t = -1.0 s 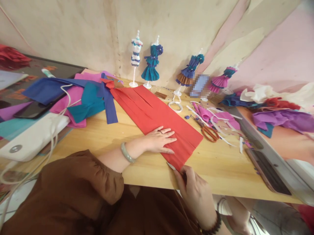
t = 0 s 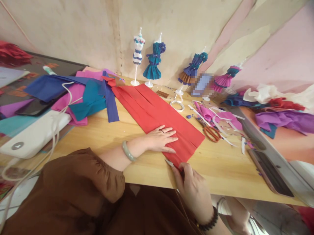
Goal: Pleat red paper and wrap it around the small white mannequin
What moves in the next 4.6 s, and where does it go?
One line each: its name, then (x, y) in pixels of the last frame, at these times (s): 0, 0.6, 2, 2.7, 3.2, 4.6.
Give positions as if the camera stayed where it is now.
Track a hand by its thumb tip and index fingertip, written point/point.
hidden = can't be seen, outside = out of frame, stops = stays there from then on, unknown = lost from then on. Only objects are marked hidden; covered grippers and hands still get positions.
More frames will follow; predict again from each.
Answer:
red paper sheet: (158, 117) (157, 117) (158, 121) (165, 121) (165, 120) (161, 120)
small thread snips: (175, 167) (175, 166) (197, 149) (199, 137) (213, 150) (202, 172)
left hand: (176, 154)/(178, 139) (176, 154)/(178, 139) (179, 152)/(181, 135) (167, 133)/(165, 127) (168, 135)/(168, 130) (185, 137)/(183, 138)
right hand: (175, 169)/(179, 171) (176, 166)/(178, 169) (197, 151)/(193, 142) (201, 138)/(196, 134) (207, 147)/(206, 144) (203, 176)/(201, 170)

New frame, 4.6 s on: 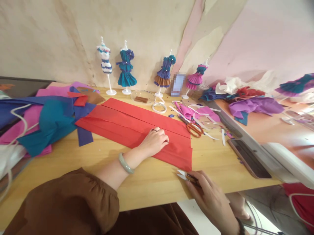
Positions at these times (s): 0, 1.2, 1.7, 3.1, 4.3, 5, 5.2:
small thread snips: (188, 178) (202, 175) (190, 170) (184, 168) (180, 166) stops
left hand: (168, 142)/(166, 143) (167, 137)/(167, 139) (168, 138)/(167, 139) (171, 154)/(165, 151) stops
right hand: (189, 182)/(187, 176) (203, 178)/(201, 172) (190, 171)/(194, 176) (185, 170)/(184, 168) (181, 169)/(181, 167) stops

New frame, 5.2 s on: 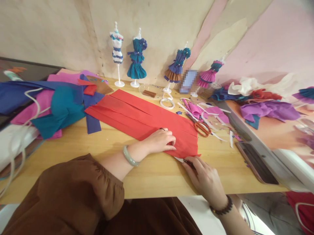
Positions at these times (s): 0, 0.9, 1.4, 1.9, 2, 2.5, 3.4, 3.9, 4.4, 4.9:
small thread snips: (185, 162) (181, 160) (180, 160) (178, 159) (178, 158) (176, 157) (174, 157) (172, 157) (184, 160) (183, 160)
right hand: (186, 164)/(185, 162) (182, 162)/(181, 159) (181, 162)/(180, 159) (178, 161)/(178, 159) (178, 161)/(178, 158) (176, 160)/(175, 158) (174, 159)/(173, 157) (172, 158)/(172, 156) (183, 162)/(183, 160) (184, 163)/(184, 160)

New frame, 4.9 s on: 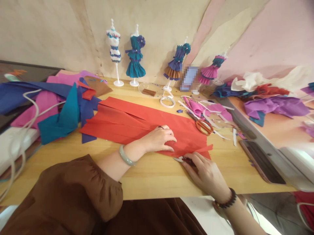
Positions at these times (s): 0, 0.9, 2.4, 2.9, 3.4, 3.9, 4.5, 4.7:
left hand: (174, 151)/(175, 144) (173, 151)/(174, 145) (169, 159)/(175, 155) (169, 158)/(176, 154) (169, 158)/(175, 153) (169, 158)/(175, 153) (164, 151)/(178, 146) (165, 151)/(178, 146)

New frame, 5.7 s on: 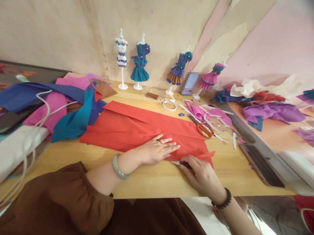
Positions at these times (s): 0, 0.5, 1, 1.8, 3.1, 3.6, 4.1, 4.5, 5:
small thread snips: (182, 163) (181, 163) (181, 163) (178, 163) (186, 158) (186, 159) (185, 159) (183, 158) (182, 158)
left hand: (169, 154)/(180, 148) (168, 153)/(180, 149) (169, 154)/(180, 149) (172, 154)/(180, 147) (167, 153)/(171, 146) (166, 154)/(170, 149) stops
right hand: (182, 165)/(181, 164) (182, 165)/(180, 164) (182, 165)/(180, 164) (178, 164)/(177, 163) (186, 159)/(186, 158) (186, 161)/(185, 158) (185, 160)/(184, 158) (183, 159)/(182, 158) (182, 160)/(181, 158)

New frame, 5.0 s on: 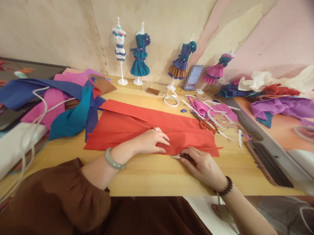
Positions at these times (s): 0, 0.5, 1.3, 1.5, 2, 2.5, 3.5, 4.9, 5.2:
red paper sheet: (152, 127) (152, 128) (152, 127) (152, 127) (153, 128) (155, 131) (148, 123) (152, 117) (153, 117)
small thread snips: (183, 156) (181, 156) (180, 157) (178, 157) (179, 157) (185, 161) (192, 108) hidden (179, 130)
left hand: (166, 153)/(170, 147) (166, 152)/(170, 147) (166, 152)/(170, 147) (166, 152)/(170, 147) (166, 152)/(170, 148) (162, 132)/(159, 121) (150, 120)/(141, 112) (150, 121)/(147, 113) (148, 119)/(146, 113)
right hand: (183, 158)/(182, 156) (181, 158)/(180, 156) (179, 158)/(179, 157) (178, 158)/(177, 156) (180, 160)/(179, 157) (185, 164)/(183, 161) (191, 114)/(193, 119) unknown

